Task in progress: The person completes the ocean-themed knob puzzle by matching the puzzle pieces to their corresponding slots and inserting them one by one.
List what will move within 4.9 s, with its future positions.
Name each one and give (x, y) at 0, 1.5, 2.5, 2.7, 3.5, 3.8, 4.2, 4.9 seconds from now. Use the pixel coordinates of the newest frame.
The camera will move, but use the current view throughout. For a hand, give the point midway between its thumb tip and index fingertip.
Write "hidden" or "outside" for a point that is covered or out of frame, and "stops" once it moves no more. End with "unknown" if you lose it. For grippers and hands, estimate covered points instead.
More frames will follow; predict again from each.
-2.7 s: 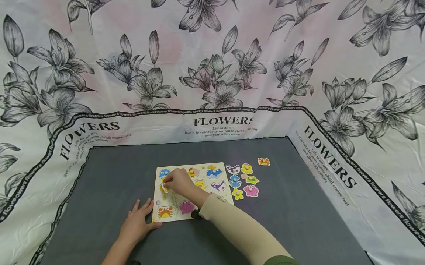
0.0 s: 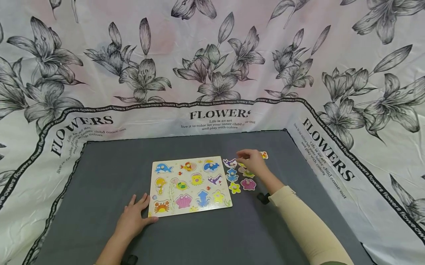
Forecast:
green turtle puzzle piece: (247, 174) (244, 170) (227, 163) (224, 163) (211, 167) (205, 168) (200, 171) (192, 173)
right hand: (239, 157) (244, 168) (230, 163) (226, 163) (213, 165) (207, 167) (202, 168) (194, 170)

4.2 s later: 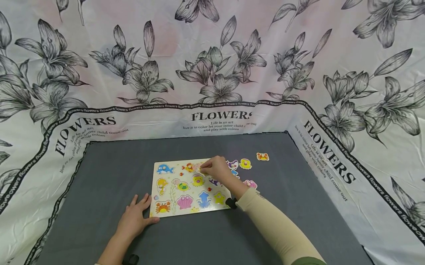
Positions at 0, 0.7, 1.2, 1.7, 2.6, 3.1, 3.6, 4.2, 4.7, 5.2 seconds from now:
green turtle puzzle piece: (201, 172) (193, 173) (185, 176) (180, 183) (179, 185) stops
right hand: (203, 168) (195, 170) (187, 173) (181, 177) (180, 185) (182, 184) (194, 171) (247, 161) stops

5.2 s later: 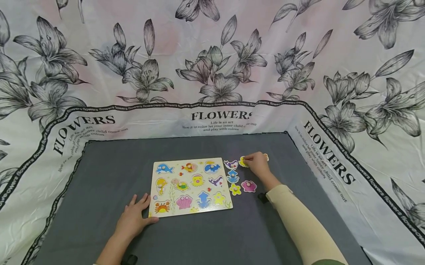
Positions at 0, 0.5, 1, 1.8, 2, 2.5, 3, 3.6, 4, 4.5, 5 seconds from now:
yellow pufferfish puzzle piece: (244, 161) (240, 161) (230, 160) (222, 162) (219, 163) (210, 167) (203, 171) (196, 179) stops
right hand: (246, 159) (241, 159) (232, 157) (222, 161) (219, 162) (211, 165) (204, 169) (198, 175) (198, 178) (197, 179) (232, 161)

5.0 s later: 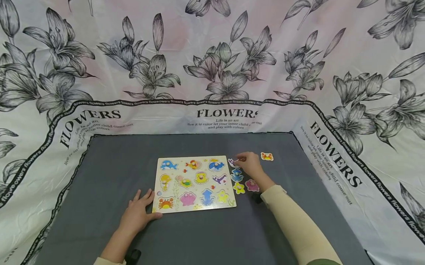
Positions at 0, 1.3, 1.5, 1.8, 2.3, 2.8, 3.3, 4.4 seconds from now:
purple shark puzzle piece: (234, 163) (232, 160) (231, 160) (227, 162) (221, 165) (219, 172) (218, 177) (218, 179)
right hand: (236, 160) (236, 160) (234, 160) (231, 163) (226, 166) (223, 172) (222, 177) (222, 180)

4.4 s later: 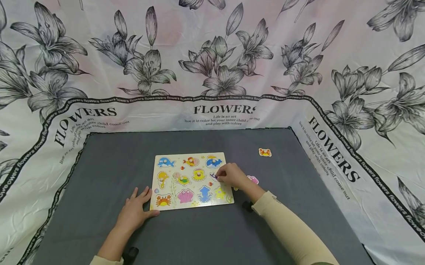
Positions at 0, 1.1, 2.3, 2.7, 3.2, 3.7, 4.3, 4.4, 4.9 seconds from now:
orange crab puzzle piece: (265, 152) (264, 152) (260, 149) (252, 151) (243, 152) (235, 155) (221, 162) (218, 162) (205, 167)
right hand: (220, 177) (267, 150) (262, 148) (255, 149) (247, 151) (238, 154) (224, 161) (221, 162) (208, 167)

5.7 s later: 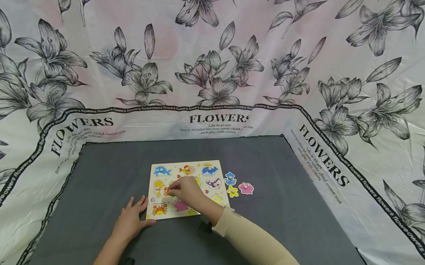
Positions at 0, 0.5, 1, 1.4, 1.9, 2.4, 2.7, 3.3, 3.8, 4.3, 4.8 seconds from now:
orange crab puzzle piece: (168, 192) (155, 207) stops
pink clam puzzle piece: (246, 188) (246, 188) (246, 188) (246, 188) (246, 188) (246, 188) (244, 187) (240, 183) (229, 182) (209, 186) (186, 197)
right hand: (171, 191) (159, 206) (159, 206) (174, 194) (205, 181) (242, 178) (246, 184) (241, 180) (230, 179) (210, 183) (188, 194)

